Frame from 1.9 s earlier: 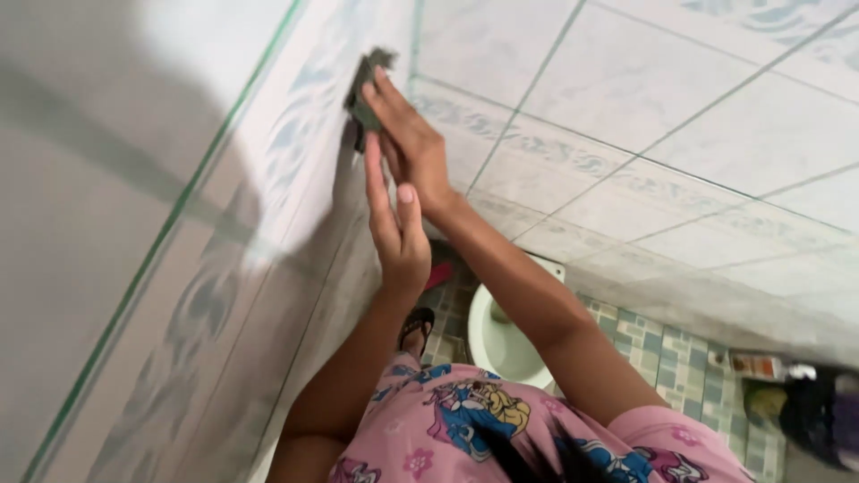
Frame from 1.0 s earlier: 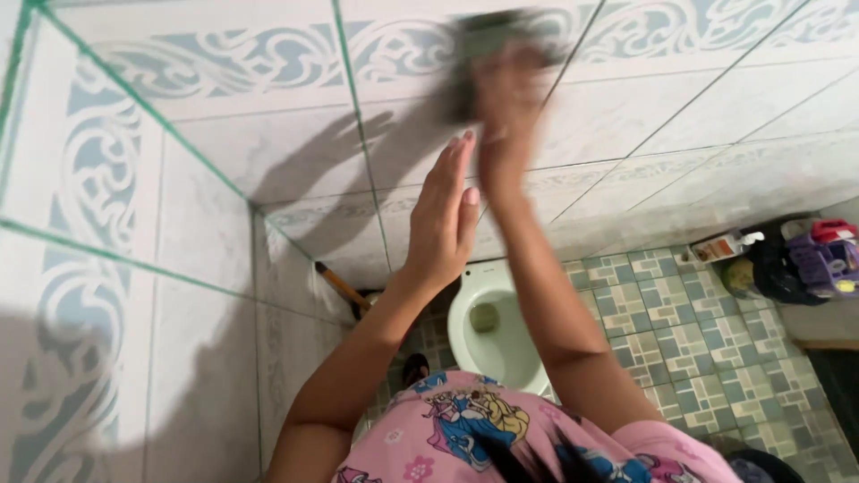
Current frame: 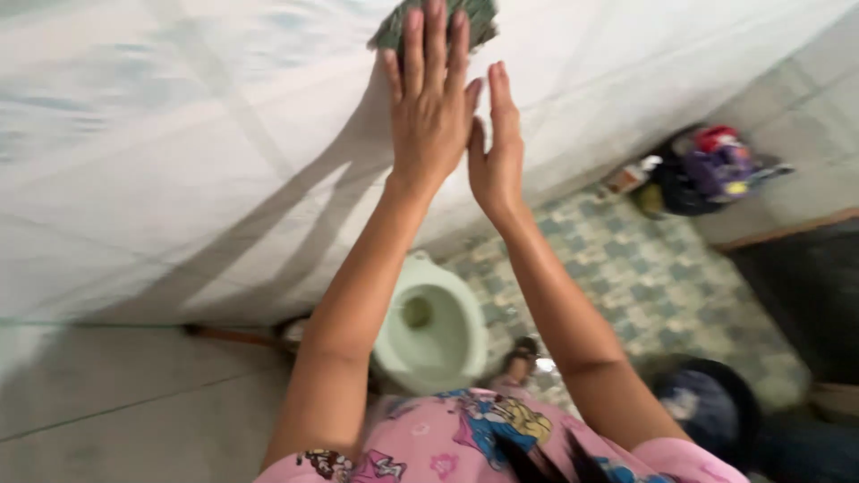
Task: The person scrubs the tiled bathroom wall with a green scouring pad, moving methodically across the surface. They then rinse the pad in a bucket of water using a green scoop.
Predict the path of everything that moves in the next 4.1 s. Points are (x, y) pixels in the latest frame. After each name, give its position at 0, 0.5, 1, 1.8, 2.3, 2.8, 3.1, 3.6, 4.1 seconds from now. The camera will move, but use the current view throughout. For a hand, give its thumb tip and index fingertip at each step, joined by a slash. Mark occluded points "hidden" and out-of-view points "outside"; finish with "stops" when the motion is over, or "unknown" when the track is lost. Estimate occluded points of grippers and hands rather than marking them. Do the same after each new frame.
green scouring pad: (436, 23) outside outside outside outside outside outside outside outside
left hand: (476, 82)/(455, 28) (586, 33)/outside (618, 35)/outside outside outside outside outside outside outside
right hand: (479, 127)/(493, 75) (653, 110)/(681, 64) (671, 77)/(695, 31) (769, 36)/(785, 3) (848, 1)/outside outside outside outside outside

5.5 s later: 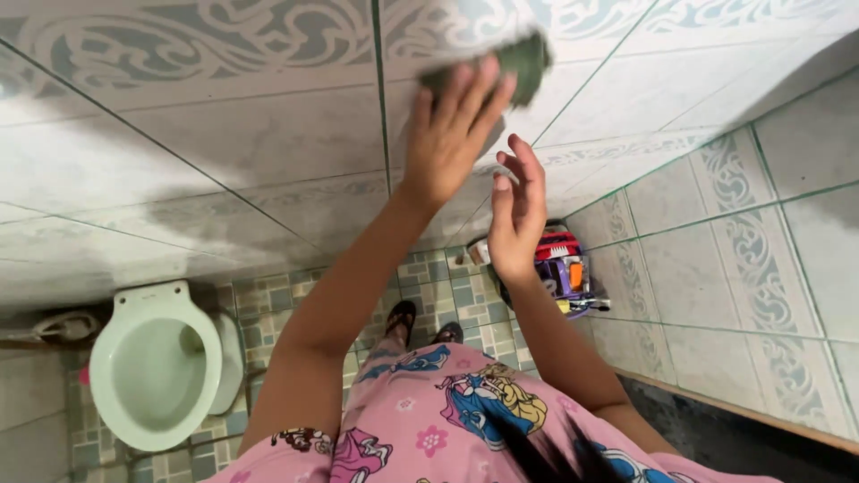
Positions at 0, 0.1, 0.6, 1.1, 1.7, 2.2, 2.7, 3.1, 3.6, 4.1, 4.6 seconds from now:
green scouring pad: (489, 75) (475, 102) (579, 227) outside outside outside outside outside outside outside outside
left hand: (478, 110)/(502, 79) (464, 129)/(493, 102) (566, 246)/(571, 217) outside outside outside outside outside outside outside outside
right hand: (502, 178)/(517, 141) (517, 186)/(533, 151) (600, 294)/(631, 273) outside outside outside outside outside outside outside outside

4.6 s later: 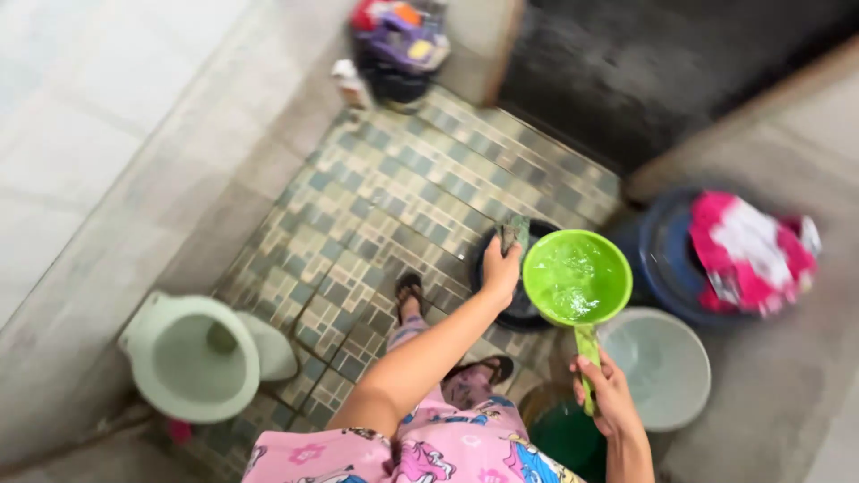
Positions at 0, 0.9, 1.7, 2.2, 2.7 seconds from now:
green scouring pad: (514, 236) (117, 201) (201, 202) (225, 155) (280, 133)
lime green plastic water scoop: (577, 279) (291, 112) (259, 133) (248, 128) (385, 183)
left hand: (518, 246)/(512, 235) (95, 199)/(102, 205) (196, 201)/(195, 202) (238, 151)/(241, 154) (282, 137)/(270, 132)
right hand: (580, 359)/(575, 347) (322, 147)/(326, 160) (304, 151)/(312, 159) (293, 191)/(292, 169) (397, 247)/(399, 230)

